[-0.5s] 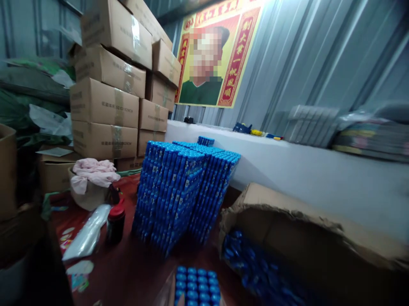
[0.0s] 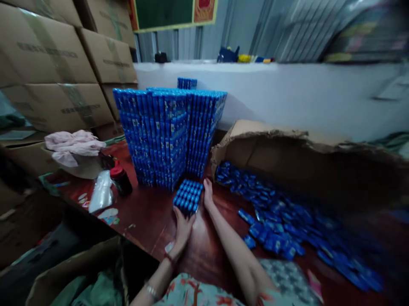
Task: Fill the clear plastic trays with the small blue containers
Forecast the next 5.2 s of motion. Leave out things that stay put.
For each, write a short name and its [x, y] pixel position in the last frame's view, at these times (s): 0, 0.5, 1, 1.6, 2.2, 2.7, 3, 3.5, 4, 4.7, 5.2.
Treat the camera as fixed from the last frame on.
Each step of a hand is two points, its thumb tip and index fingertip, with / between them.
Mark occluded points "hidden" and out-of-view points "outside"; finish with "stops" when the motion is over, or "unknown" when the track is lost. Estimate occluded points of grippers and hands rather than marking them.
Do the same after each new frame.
plastic tray full of blue containers: [189, 196] [188, 182] stops
clear plastic tray: [286, 281] [286, 281] [280, 283] [283, 258] [285, 261] [286, 254] [293, 259] [220, 211] [208, 213] stops
stack of clear plastic trays: [286, 282] [286, 282] [283, 283] [283, 255] [282, 255] [282, 246] [289, 251] [290, 243] [295, 253] [294, 262] [303, 265]
right hand: [206, 182]/[204, 181] [288, 227]/[284, 222] [297, 265]/[291, 261] [256, 265]/[259, 262] [265, 265]/[265, 278] unknown

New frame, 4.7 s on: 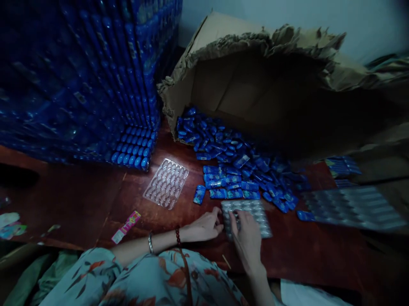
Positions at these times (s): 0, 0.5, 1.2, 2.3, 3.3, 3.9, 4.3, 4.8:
small blue container: hidden hidden [209, 166] [164, 181] hidden [169, 179] stops
small blue container: hidden hidden [208, 180] [198, 184] hidden [180, 182] stops
small blue container: hidden hidden hidden hidden [212, 197] [212, 195] [194, 207] [167, 186]
small blue container: hidden hidden hidden hidden [210, 180] [207, 181] [207, 180] [181, 191]
left hand: [221, 226]/[223, 219] [202, 171]/[205, 166] [206, 168]/[204, 166] [160, 182]/[163, 179] [170, 180]/[175, 179] [211, 207]/[217, 201] [185, 211]/[197, 205] [161, 187]/[169, 182]
right hand: [229, 212]/[232, 210] [234, 193]/[231, 187] [209, 184]/[209, 176] [198, 182]/[202, 180] [184, 183]/[178, 177] [214, 180]/[205, 176] [208, 183]/[209, 179] [185, 195]/[180, 190]

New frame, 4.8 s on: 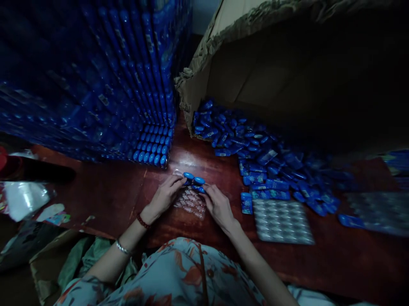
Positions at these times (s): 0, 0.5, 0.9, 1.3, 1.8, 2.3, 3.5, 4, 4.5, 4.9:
clear plastic tray: [190, 196] [190, 196] [189, 192] [179, 204] stops
small blue container: [187, 184] [182, 186] [179, 188] stops
small blue container: [201, 190] [196, 190] [192, 190] stops
left hand: [181, 186]/[189, 180] [186, 188]/[193, 185] [179, 190]/[177, 175] [179, 195]/[169, 177] [178, 206]/[172, 186] [151, 225]/[142, 209] [146, 225]/[146, 211] [173, 208]/[172, 197] [189, 174]/[192, 174] [188, 176]/[191, 166]
right hand: [205, 193]/[200, 188] [194, 186]/[190, 184] [230, 199]/[242, 185] [245, 165]/[258, 156] [231, 158]/[240, 149] [238, 129]/[240, 123] [212, 169]/[210, 161] [207, 179]/[205, 177] [200, 166]/[195, 164] [195, 159]/[191, 152]

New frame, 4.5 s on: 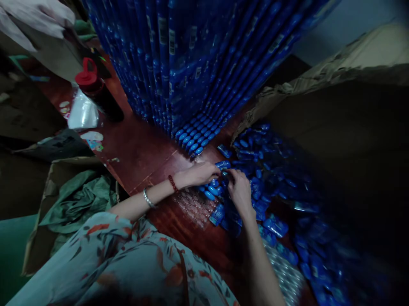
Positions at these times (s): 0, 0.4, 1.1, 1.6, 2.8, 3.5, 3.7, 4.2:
small blue container: [222, 165] [221, 162] [185, 193] [192, 187] [184, 183] stops
small blue container: hidden [228, 162] [216, 210] [207, 201] [197, 192] stops
small blue container: hidden hidden hidden hidden [227, 176] [226, 181] [234, 179] [238, 194]
left hand: [217, 176]/[219, 177] [211, 176]/[218, 170] [182, 195]/[187, 189] [184, 190]/[190, 189] [222, 204]/[225, 196] [220, 196]/[224, 189] [224, 189]/[223, 183] [220, 200]/[225, 195]
right hand: [229, 174]/[223, 170] [225, 166]/[224, 158] [217, 214]/[220, 205] [206, 206]/[204, 195] [234, 177]/[226, 170] [233, 181]/[234, 175] [237, 182]/[239, 177] [247, 193]/[245, 188]

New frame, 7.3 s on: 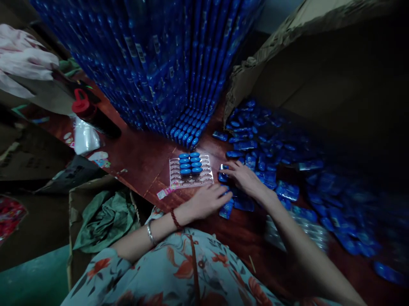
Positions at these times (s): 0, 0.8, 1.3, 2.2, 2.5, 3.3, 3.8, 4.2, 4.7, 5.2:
small blue container: [226, 199] [176, 180] [177, 178] [184, 176] [178, 177] stops
small blue container: [224, 171] [215, 168] [198, 178] stops
small blue container: [226, 209] [226, 209] [226, 209] [226, 209] [229, 207] [179, 185] [175, 185] [175, 186] [173, 188] [172, 191]
small blue container: hidden [242, 204] [242, 204] [244, 205] [245, 205] [204, 186] [200, 184] hidden hidden hidden
left hand: [217, 192]/[226, 185] [175, 187]/[179, 179] [174, 186]/[183, 179] [186, 184]/[191, 179] [233, 218]/[234, 196] [176, 189]/[181, 185] [174, 193]/[180, 187] [182, 185]/[187, 186] [186, 168]/[186, 154] [217, 166]/[218, 154]
right hand: [231, 175]/[218, 172] [218, 174]/[215, 170] [201, 181]/[196, 175] [228, 180]/[219, 172] [253, 210]/[247, 198] [211, 186]/[207, 183] [205, 187]/[202, 181] [197, 187]/[187, 184] [193, 179]/[195, 161] [252, 129]/[254, 122]

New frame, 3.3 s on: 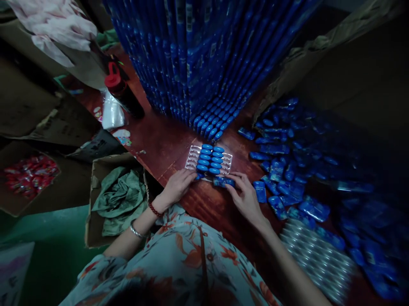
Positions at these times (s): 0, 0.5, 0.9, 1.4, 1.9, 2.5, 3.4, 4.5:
clear plastic tray: [208, 164] [208, 164] [208, 164] [212, 158] [206, 164] [205, 175] stops
small blue container: [223, 182] [219, 179] hidden hidden hidden hidden [210, 188] [210, 188]
small blue container: [247, 133] [247, 133] [247, 133] [247, 133] [247, 133] [222, 142] [213, 139] [187, 153]
small blue container: hidden hidden hidden hidden hidden hidden [253, 137] [235, 164]
left hand: [192, 179]/[197, 175] [189, 182]/[196, 178] [199, 176]/[203, 177] [206, 160]/[209, 144] [241, 164]/[244, 150] [233, 164]/[236, 151] [208, 144]/[212, 135] [184, 151]/[188, 143]
right hand: [229, 183]/[224, 179] [222, 183]/[220, 176] [213, 182]/[203, 176] [210, 172]/[217, 154] [292, 129]/[295, 122] [255, 151]/[254, 143] [251, 137]/[250, 132] [238, 165]/[235, 162]

